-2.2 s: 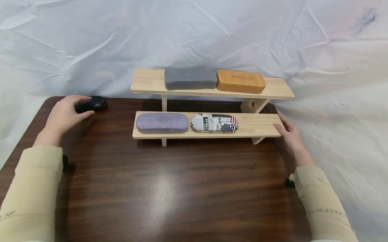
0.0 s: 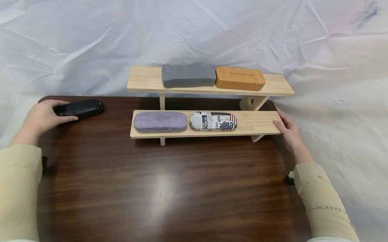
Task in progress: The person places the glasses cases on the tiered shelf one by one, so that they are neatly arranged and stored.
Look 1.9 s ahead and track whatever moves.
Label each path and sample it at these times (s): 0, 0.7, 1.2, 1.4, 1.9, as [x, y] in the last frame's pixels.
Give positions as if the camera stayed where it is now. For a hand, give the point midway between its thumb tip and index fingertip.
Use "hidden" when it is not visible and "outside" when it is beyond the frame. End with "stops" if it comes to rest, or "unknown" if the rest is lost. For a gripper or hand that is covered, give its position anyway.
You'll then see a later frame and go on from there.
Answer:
black glasses case: [79, 109] [86, 115] [92, 115] [100, 115] [133, 117]
left hand: [69, 110] [77, 118] [85, 118] [94, 117] [127, 119]

